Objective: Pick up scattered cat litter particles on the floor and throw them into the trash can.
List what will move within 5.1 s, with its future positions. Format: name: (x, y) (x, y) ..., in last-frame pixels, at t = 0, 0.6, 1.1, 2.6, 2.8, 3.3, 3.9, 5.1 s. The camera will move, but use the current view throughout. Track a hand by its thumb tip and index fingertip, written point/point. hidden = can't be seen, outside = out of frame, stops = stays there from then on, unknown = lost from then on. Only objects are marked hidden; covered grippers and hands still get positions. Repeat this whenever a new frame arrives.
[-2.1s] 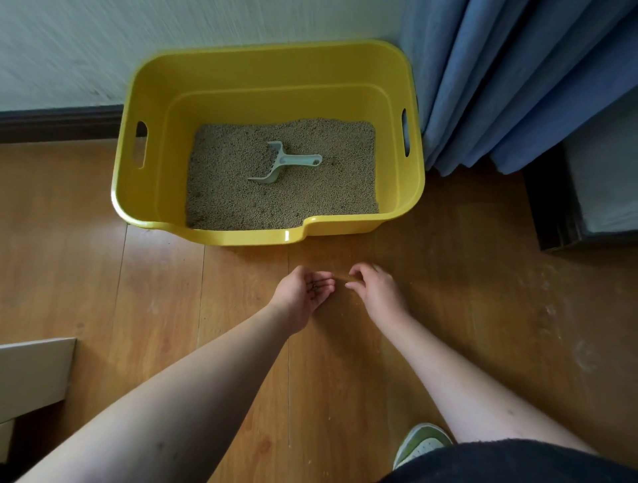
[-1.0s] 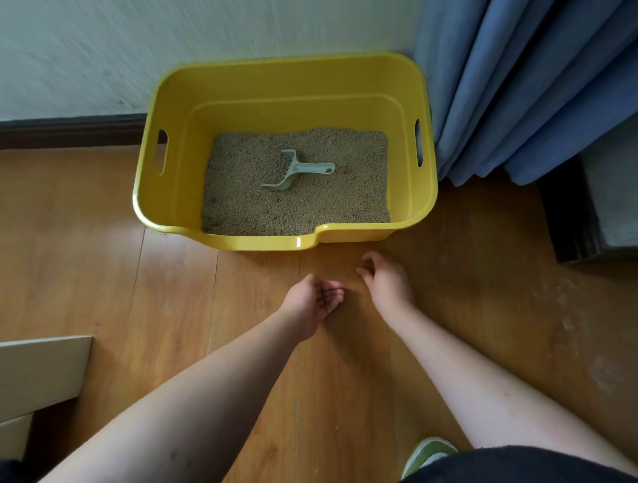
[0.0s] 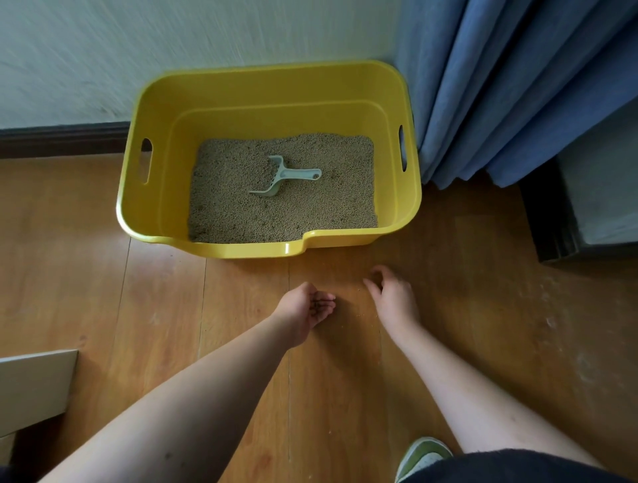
small handful of cat litter granules: (316, 307) (317, 305) (313, 309) (341, 309) (342, 311) (343, 313) (341, 308) (339, 307)
left hand: (314, 295)/(332, 299) (316, 290)/(333, 296) (313, 295)/(332, 302) (345, 296)/(362, 304) (345, 297)/(363, 305) (345, 298)/(362, 306) (343, 296)/(360, 304) (339, 293)/(356, 301)
right hand: (366, 281)/(372, 273) (339, 293)/(336, 289) (358, 291)/(362, 286) (411, 300)/(416, 287) (412, 295)/(415, 287) (432, 302)/(437, 313) (403, 299)/(407, 294) (426, 248)/(411, 266)

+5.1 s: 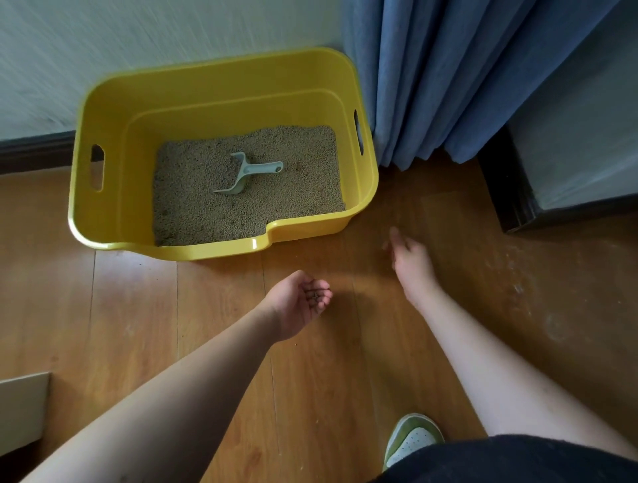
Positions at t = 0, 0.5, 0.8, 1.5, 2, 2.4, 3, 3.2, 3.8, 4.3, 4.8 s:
small handful of cat litter granules: (313, 297) (290, 294) (287, 293) (273, 300) (264, 307) (276, 304) (301, 301) (311, 277) hidden hidden hidden
left hand: (313, 283)/(329, 289) (291, 280)/(306, 284) (285, 280)/(301, 284) (270, 288)/(284, 290) (262, 293)/(277, 298) (273, 290)/(288, 295) (299, 282)/(307, 288) (304, 256)/(320, 257) unknown
right hand: (394, 229)/(381, 249) (360, 220)/(363, 219) (376, 222)/(370, 224) (303, 320)/(308, 347) (281, 356)/(285, 347) (320, 308)/(315, 320) (353, 296)/(341, 311) (375, 263)/(360, 273) unknown

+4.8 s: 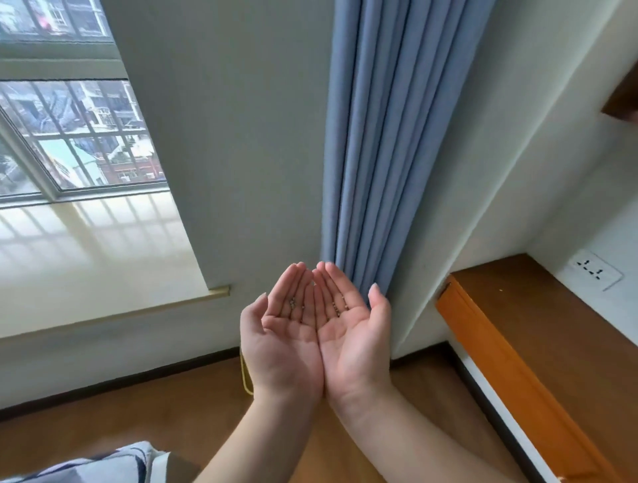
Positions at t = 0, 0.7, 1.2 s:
small handful of cat litter granules: (293, 303) outside outside
few cat litter granules: (340, 311) outside hidden
left hand: (271, 297)/(302, 272) outside outside
right hand: (369, 286)/(324, 271) outside unknown

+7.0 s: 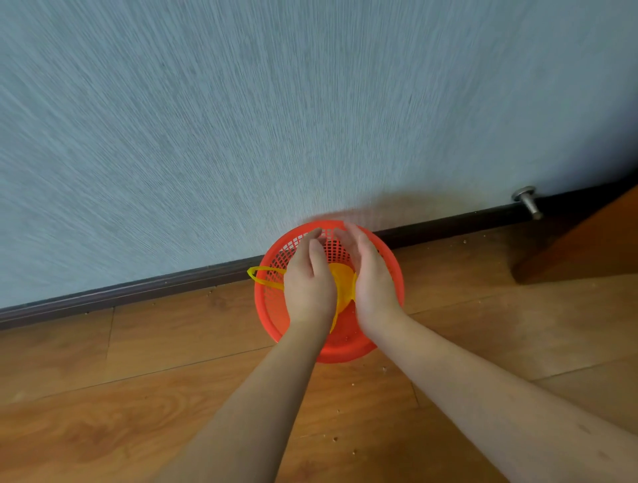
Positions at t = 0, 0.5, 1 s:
right hand: (354, 239)/(337, 225) (338, 282)/(338, 267) (328, 282)/(339, 248)

